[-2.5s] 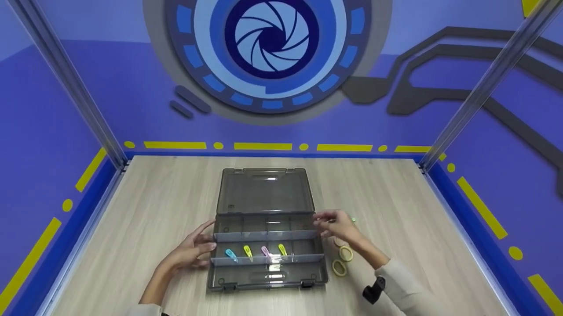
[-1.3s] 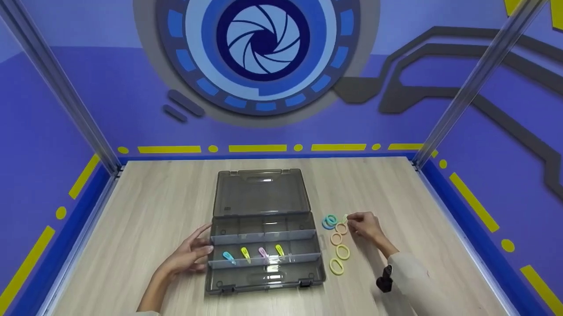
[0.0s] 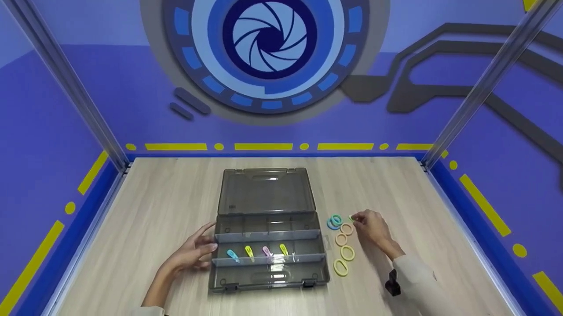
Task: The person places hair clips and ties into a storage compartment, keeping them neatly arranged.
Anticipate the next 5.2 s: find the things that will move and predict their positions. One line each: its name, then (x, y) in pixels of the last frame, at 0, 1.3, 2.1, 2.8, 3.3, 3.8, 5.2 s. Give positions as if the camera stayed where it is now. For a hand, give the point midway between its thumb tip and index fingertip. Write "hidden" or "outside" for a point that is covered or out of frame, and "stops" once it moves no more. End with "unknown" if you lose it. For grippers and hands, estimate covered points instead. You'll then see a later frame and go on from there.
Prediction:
light green hair clip: (351, 219) (349, 219) (317, 234) (303, 241) (298, 245) stops
right hand: (357, 223) (354, 219) (322, 236) (306, 244) (304, 246) (303, 248) (341, 216)

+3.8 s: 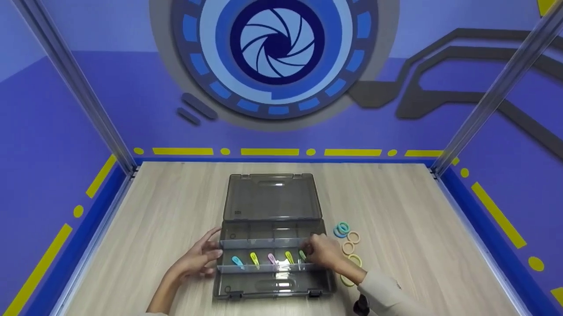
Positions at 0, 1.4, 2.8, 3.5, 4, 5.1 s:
mint green hair tie: (342, 227) (342, 227) (342, 229) (349, 224) (341, 223) (298, 223)
right hand: (309, 257) (348, 224) (350, 228) (355, 222) (349, 221) (306, 221)

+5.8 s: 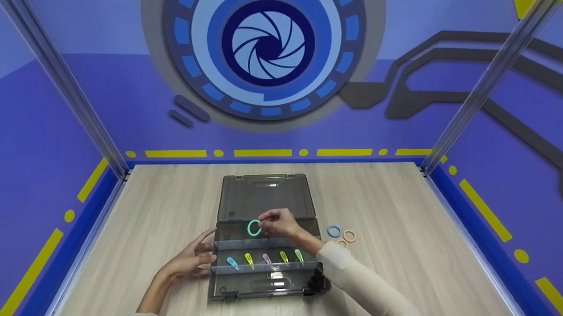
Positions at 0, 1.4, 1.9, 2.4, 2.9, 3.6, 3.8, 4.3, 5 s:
mint green hair tie: (254, 227) (229, 239) stops
peach hair tie: (349, 236) (349, 236) (349, 236) (349, 236) (349, 236) (349, 236) (351, 235) (349, 238) (339, 215)
right hand: (262, 226) (239, 235) (252, 221) (308, 202) (341, 206) (349, 228) (352, 231) (354, 238) (344, 214)

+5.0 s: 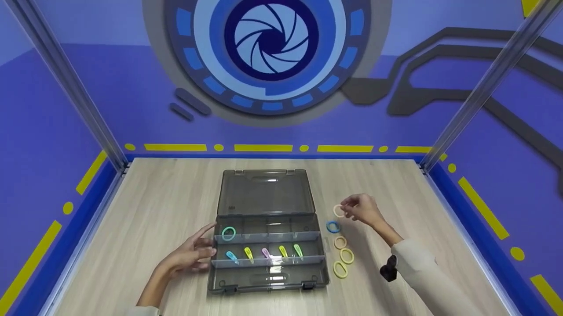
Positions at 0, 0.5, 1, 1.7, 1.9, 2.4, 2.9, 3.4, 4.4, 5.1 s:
peach hair tie: (340, 211) (313, 210) (291, 219) (263, 230) (259, 229) (247, 232) (242, 233) stops
right hand: (344, 210) (319, 209) (297, 219) (270, 229) (265, 229) (256, 232) (254, 232) (278, 220) (344, 222) (342, 227)

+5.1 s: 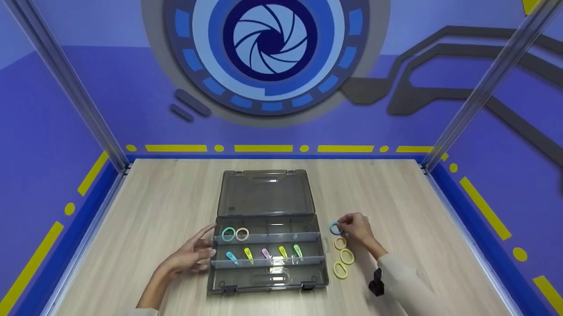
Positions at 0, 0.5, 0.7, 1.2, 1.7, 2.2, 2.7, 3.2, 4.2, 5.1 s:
blue hair tie: (335, 228) (332, 210) (325, 207) (299, 211) (281, 216) (275, 221) (270, 228) (263, 228) (259, 231) (258, 231)
right hand: (342, 227) (339, 210) (330, 207) (306, 211) (289, 216) (282, 220) (277, 226) (272, 226) (267, 229) (297, 215)

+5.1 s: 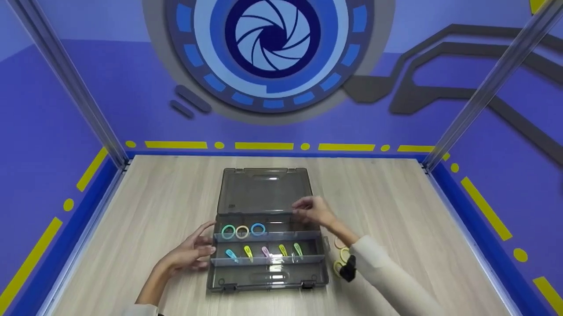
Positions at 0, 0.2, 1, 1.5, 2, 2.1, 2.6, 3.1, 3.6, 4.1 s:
peach hair tie: (340, 243) (340, 243) (340, 243) (340, 243) (340, 240) (340, 236) (326, 219) (293, 222) (281, 224) (276, 227)
right hand: (297, 214) (318, 209) (350, 238) (344, 239) (345, 236) (344, 234) (330, 219) (299, 221) (287, 223) (284, 227)

